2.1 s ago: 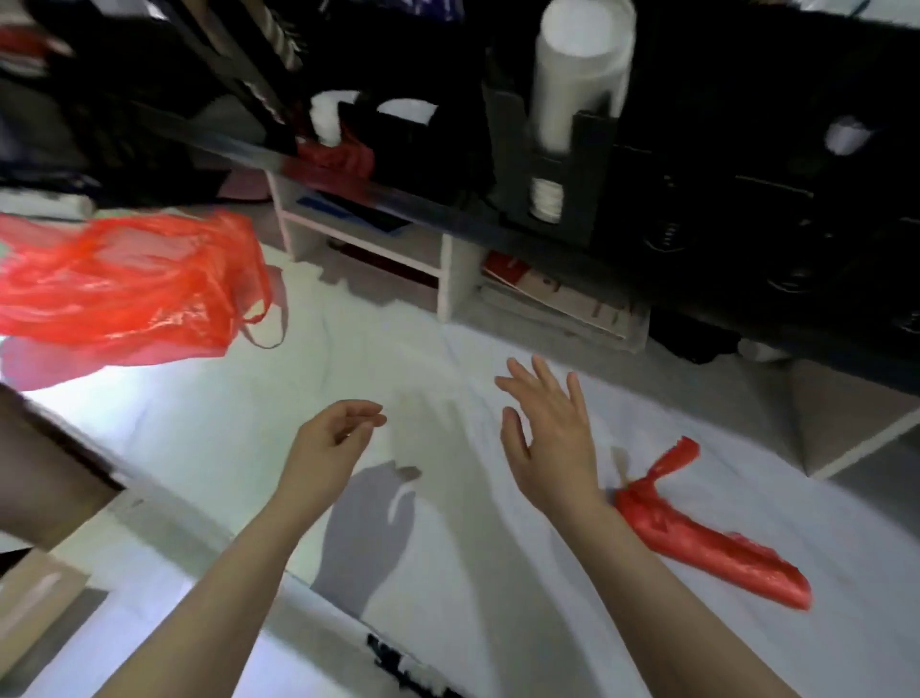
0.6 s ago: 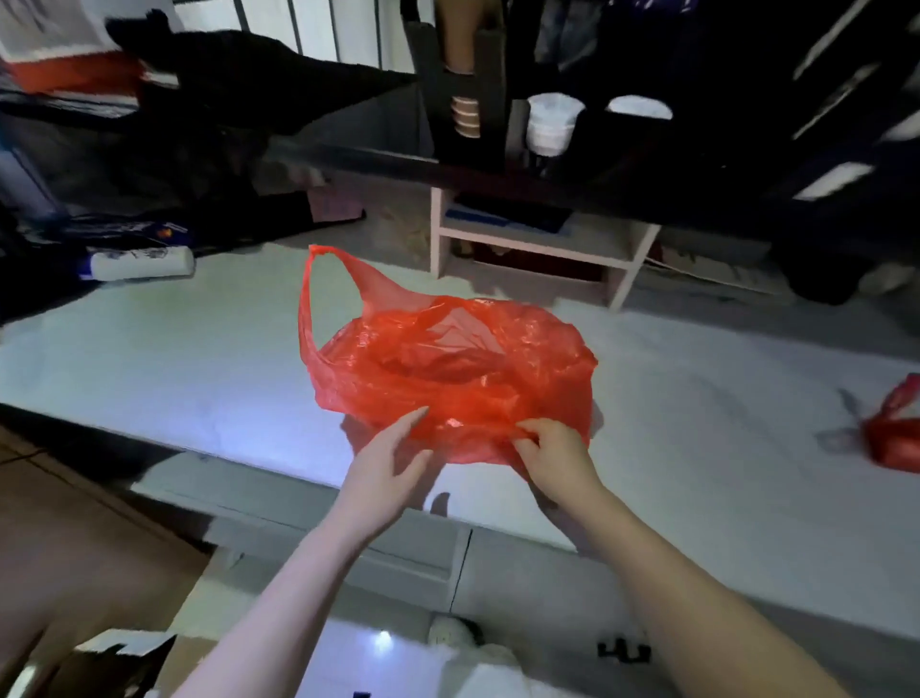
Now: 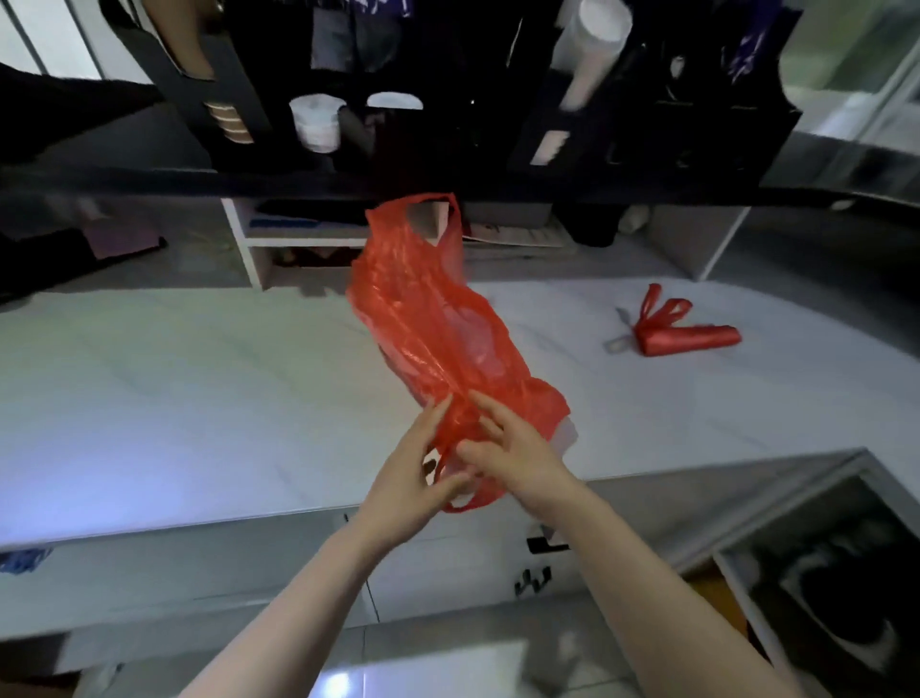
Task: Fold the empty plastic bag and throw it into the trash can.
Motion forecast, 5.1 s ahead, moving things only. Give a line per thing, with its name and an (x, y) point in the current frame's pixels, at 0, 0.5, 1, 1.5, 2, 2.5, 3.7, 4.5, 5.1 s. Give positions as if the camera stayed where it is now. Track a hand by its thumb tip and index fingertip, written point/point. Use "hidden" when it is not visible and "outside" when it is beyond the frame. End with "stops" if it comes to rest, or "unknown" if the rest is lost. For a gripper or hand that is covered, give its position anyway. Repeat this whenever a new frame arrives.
red plastic bag with handles: (446, 345) (539, 337) (570, 355) (582, 371) (556, 367) (554, 378) (577, 367) stops
left hand: (476, 468)/(454, 390) (514, 402)/(533, 367) (451, 406)/(452, 367) (524, 409)/(515, 401) (467, 421)/(460, 404) (407, 446)/(454, 421) (466, 420)/(479, 422) (457, 427)/(448, 412) (484, 390)/(462, 385)
right hand: (452, 451)/(460, 395) (543, 440)/(538, 377) (736, 334)/(702, 346) (721, 366)/(706, 354) (741, 392)/(721, 372) (728, 410)/(722, 390) (743, 404)/(737, 400) (758, 405)/(744, 405) (756, 401)/(739, 403)

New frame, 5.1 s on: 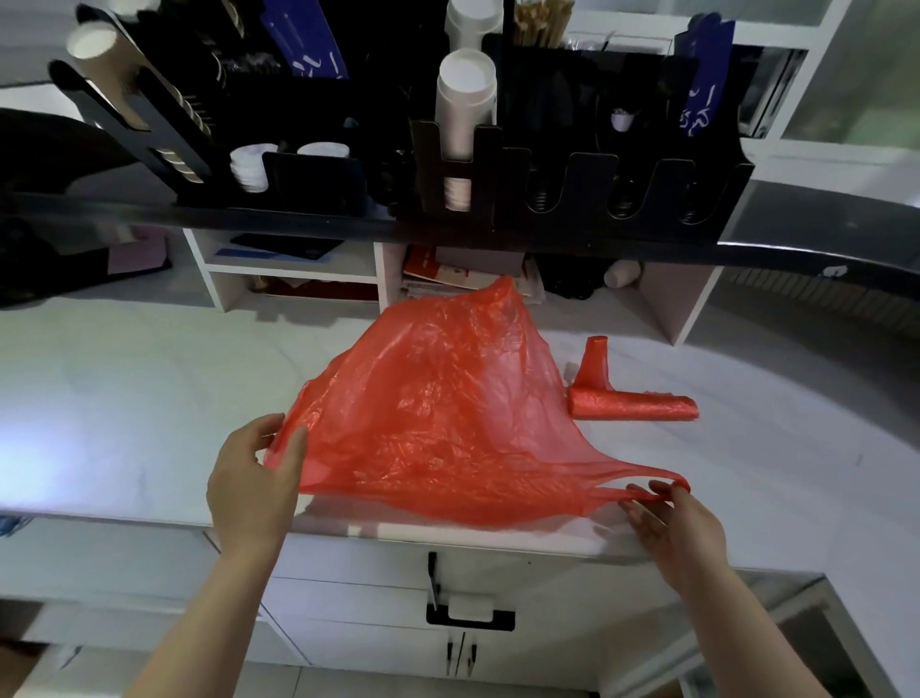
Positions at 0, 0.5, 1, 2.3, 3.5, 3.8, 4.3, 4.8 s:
red plastic bag with handles: (438, 414) (410, 413) (413, 412) (457, 418) (462, 428) (432, 415) (415, 378) (423, 382)
left hand: (296, 424)/(286, 416) (201, 446)/(206, 451) (227, 466)/(236, 464) (368, 424)/(365, 385) (400, 357)/(396, 361) (331, 344)/(336, 348) (273, 298)/(274, 300) (280, 294)/(287, 297)
right hand: (667, 488)/(646, 487) (638, 493)/(642, 490) (640, 488)/(631, 484) (403, 412)/(460, 362) (532, 333)/(522, 330) (556, 326)/(551, 324) (598, 288)/(596, 281) (625, 297)/(631, 297)

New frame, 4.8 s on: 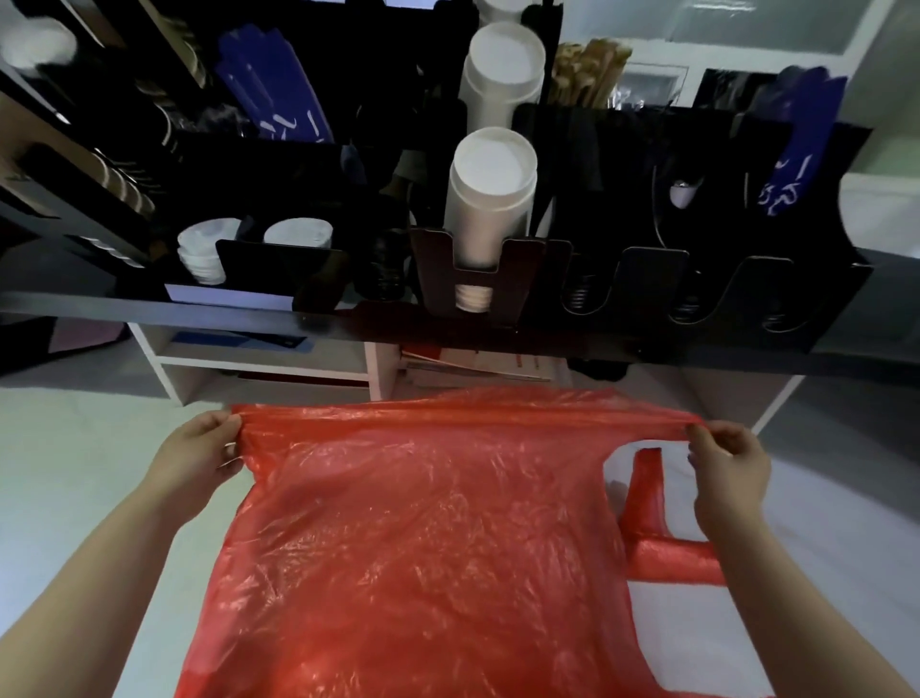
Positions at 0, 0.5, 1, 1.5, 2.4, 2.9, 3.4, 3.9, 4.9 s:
red plastic bag with handles: (424, 554) (434, 563) (405, 573) (401, 584) (391, 572) (394, 580) (384, 566) (416, 560) (394, 564)
left hand: (238, 418)/(245, 425) (246, 425)/(257, 432) (226, 424)/(232, 431) (236, 444)/(233, 450) (253, 455)/(246, 464) (247, 473)/(237, 471) (243, 474)/(242, 450) (258, 591)/(246, 557) (278, 613)/(254, 557)
right hand: (692, 426)/(701, 427) (610, 448)/(603, 416) (601, 481)/(594, 492) (615, 452)/(624, 467) (504, 470)/(520, 479) (516, 449)/(525, 458) (441, 471)/(438, 436) (356, 484)/(361, 445) (275, 487)/(290, 436)

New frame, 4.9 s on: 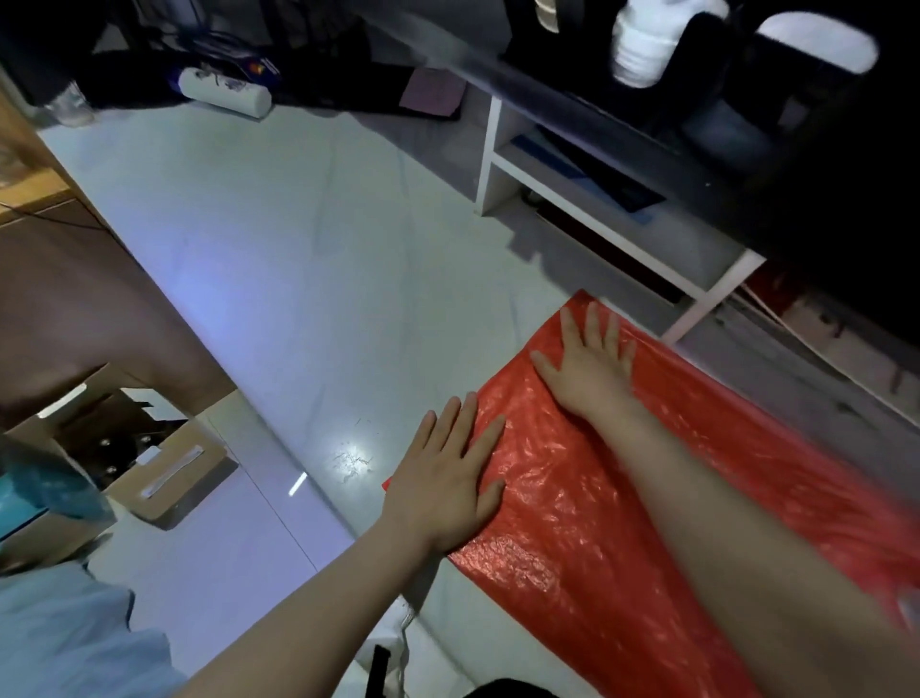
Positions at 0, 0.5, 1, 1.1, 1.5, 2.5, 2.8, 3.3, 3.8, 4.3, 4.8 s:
red plastic bag with handles: (618, 511) (640, 520) (641, 548) (641, 548) (641, 574) outside (629, 688) (625, 607) (587, 548) (580, 536) (572, 520)
left hand: (501, 474)/(499, 408) (502, 472)/(500, 407) (507, 479)/(514, 424) (506, 485)/(512, 426) (487, 506)/(494, 441) (386, 596)/(447, 557) (385, 583)/(415, 546) (389, 480)/(373, 511) (414, 368)/(384, 409) (406, 416)/(391, 428) (415, 392)/(411, 399)
right hand: (533, 350)/(567, 307) (643, 498)/(686, 461) (580, 660)/(625, 586) outside/(702, 650) outside outside outside outside outside outside outside

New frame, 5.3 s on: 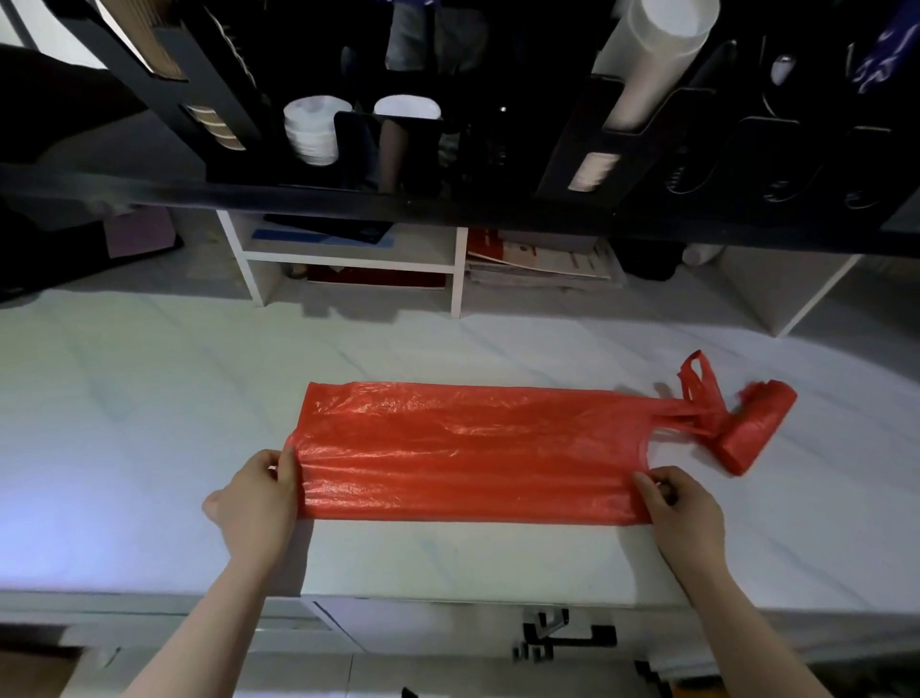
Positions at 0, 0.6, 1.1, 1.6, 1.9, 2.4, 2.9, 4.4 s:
red plastic bag with handles: (474, 453) (474, 451) (468, 444) (486, 447) (493, 453) (467, 399) (531, 407) (575, 438)
left hand: (278, 445)/(292, 469) (381, 461)/(367, 416) (377, 453)/(357, 405) (402, 461)/(373, 414) (411, 469)/(375, 421) (422, 457)/(368, 434) (454, 463)/(449, 434) (494, 525)/(494, 519)
right hand: (638, 473)/(639, 488) (638, 474)/(635, 480) (654, 477)/(658, 480) (529, 443)/(531, 397) (571, 420)/(586, 385) (582, 386)/(587, 344) (550, 459)/(543, 415) (647, 545)/(641, 564)

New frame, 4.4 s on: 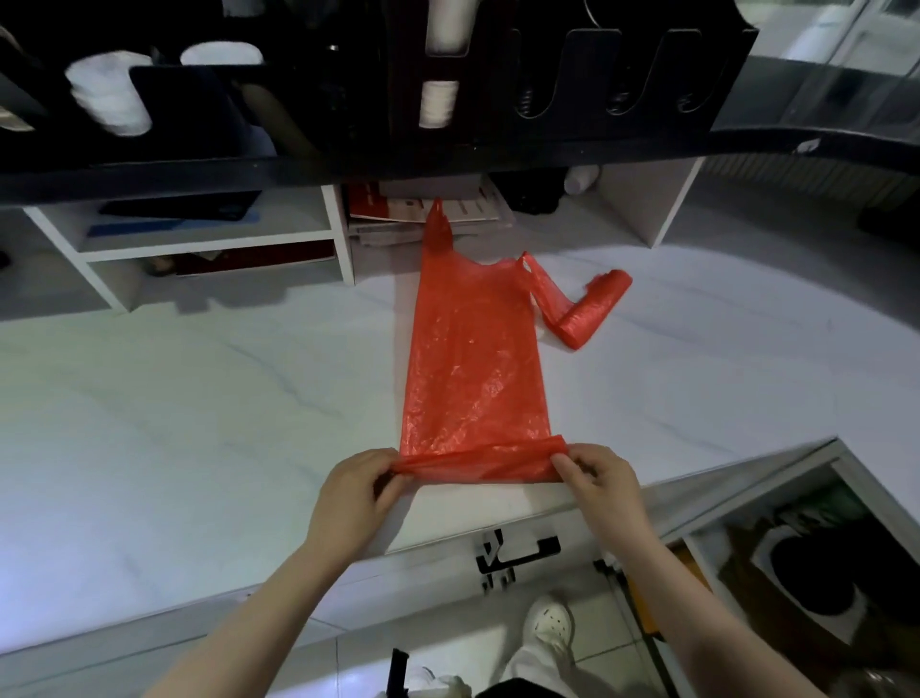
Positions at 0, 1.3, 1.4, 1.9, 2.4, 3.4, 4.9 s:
red plastic bag with handles: (474, 374) (446, 364) (446, 365) (451, 378) (455, 365) (462, 369) (455, 383)
left hand: (409, 473)/(413, 469) (446, 490)/(443, 429) (446, 490)/(442, 428) (413, 500)/(421, 459) (383, 451)/(381, 433) (429, 471)/(420, 423) (425, 480)/(422, 437)
right hand: (554, 455)/(552, 473) (455, 471)/(462, 411) (472, 463)/(483, 403) (499, 478)/(500, 420) (526, 436)/(535, 421) (499, 494)/(499, 424) (504, 451)/(515, 406)

